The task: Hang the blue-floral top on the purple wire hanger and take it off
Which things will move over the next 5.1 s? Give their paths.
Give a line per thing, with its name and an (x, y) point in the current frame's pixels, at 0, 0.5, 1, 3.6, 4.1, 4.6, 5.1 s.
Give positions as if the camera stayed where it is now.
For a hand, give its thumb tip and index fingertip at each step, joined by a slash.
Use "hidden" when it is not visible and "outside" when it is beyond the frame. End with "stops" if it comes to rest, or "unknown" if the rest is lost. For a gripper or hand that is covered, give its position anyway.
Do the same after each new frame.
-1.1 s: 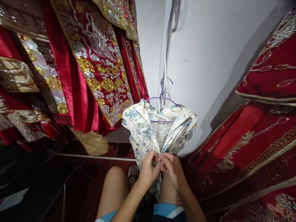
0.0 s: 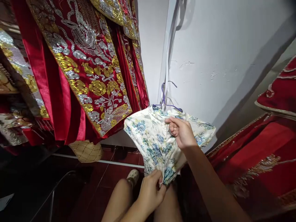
blue-floral top: (163, 142) (160, 144) (155, 138) (165, 182) (155, 162) (146, 148) (156, 149)
purple wire hanger: (165, 105) (165, 105) (165, 105) (165, 105) (165, 105) (165, 105) (166, 115)
left hand: (160, 187)/(160, 186) (159, 129)/(161, 118) (139, 111)/(139, 114) (156, 182)/(146, 193) (130, 148)/(131, 151) (125, 135)/(127, 135) (139, 123)/(140, 127)
right hand: (168, 117)/(165, 122) (172, 124)/(167, 129) (163, 141)/(164, 148) (172, 189)/(166, 179) (178, 139)/(175, 137) (174, 130)/(170, 132) (180, 128)/(180, 134)

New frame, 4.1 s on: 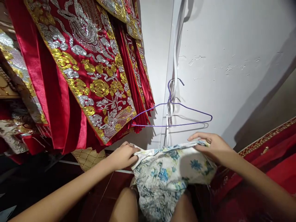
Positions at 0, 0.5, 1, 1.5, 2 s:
blue-floral top: (166, 173) (155, 155) (168, 157) (172, 165) (174, 158)
purple wire hanger: (171, 113) (171, 113) (178, 115) stops
left hand: (137, 156)/(137, 159) (131, 140)/(132, 141) (146, 127)/(147, 131) (151, 121)/(155, 123) (151, 121)/(154, 122)
right hand: (194, 145)/(189, 141) (186, 133)/(182, 136) (195, 131)/(195, 138) (208, 136)/(216, 115) (216, 130)/(222, 110)

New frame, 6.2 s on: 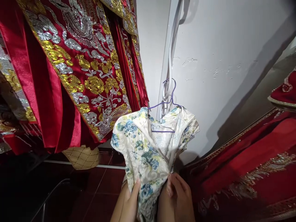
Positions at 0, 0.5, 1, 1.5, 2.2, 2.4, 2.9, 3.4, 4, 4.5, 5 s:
blue-floral top: (150, 151) (166, 146) (167, 141) (162, 142) (163, 141) (168, 139) (174, 136) (163, 135) (180, 149) (154, 184) (167, 192)
right hand: (170, 173)/(170, 189) (166, 181)/(163, 197) (165, 181)/(157, 191) (171, 152)/(167, 159) (176, 125)/(171, 129) (173, 135)/(168, 142) (172, 131)/(171, 143) (166, 161)/(167, 174) (176, 180)/(173, 194) (156, 190)/(159, 201) unknown

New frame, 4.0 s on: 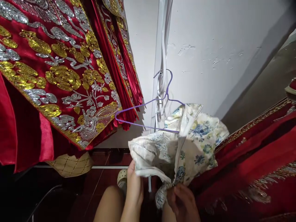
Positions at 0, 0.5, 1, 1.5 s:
blue-floral top: (178, 151) (150, 193) (165, 203) (168, 201)
left hand: (145, 158)/(144, 155) (139, 180)/(144, 187) (160, 185)/(163, 175) (129, 201)/(134, 197)
right hand: (174, 187)/(172, 202) (153, 197)/(157, 208) unknown

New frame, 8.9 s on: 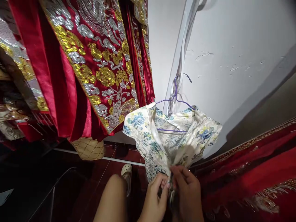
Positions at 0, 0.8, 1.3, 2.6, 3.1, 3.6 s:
blue-floral top: (169, 142) (163, 139) (170, 140) hidden hidden (173, 201)
left hand: (168, 182)/(169, 189) (169, 176)/(169, 178) (180, 117)/(179, 120) unknown
right hand: (172, 166)/(171, 175) (182, 113)/(179, 118) (179, 122)/(179, 128) unknown

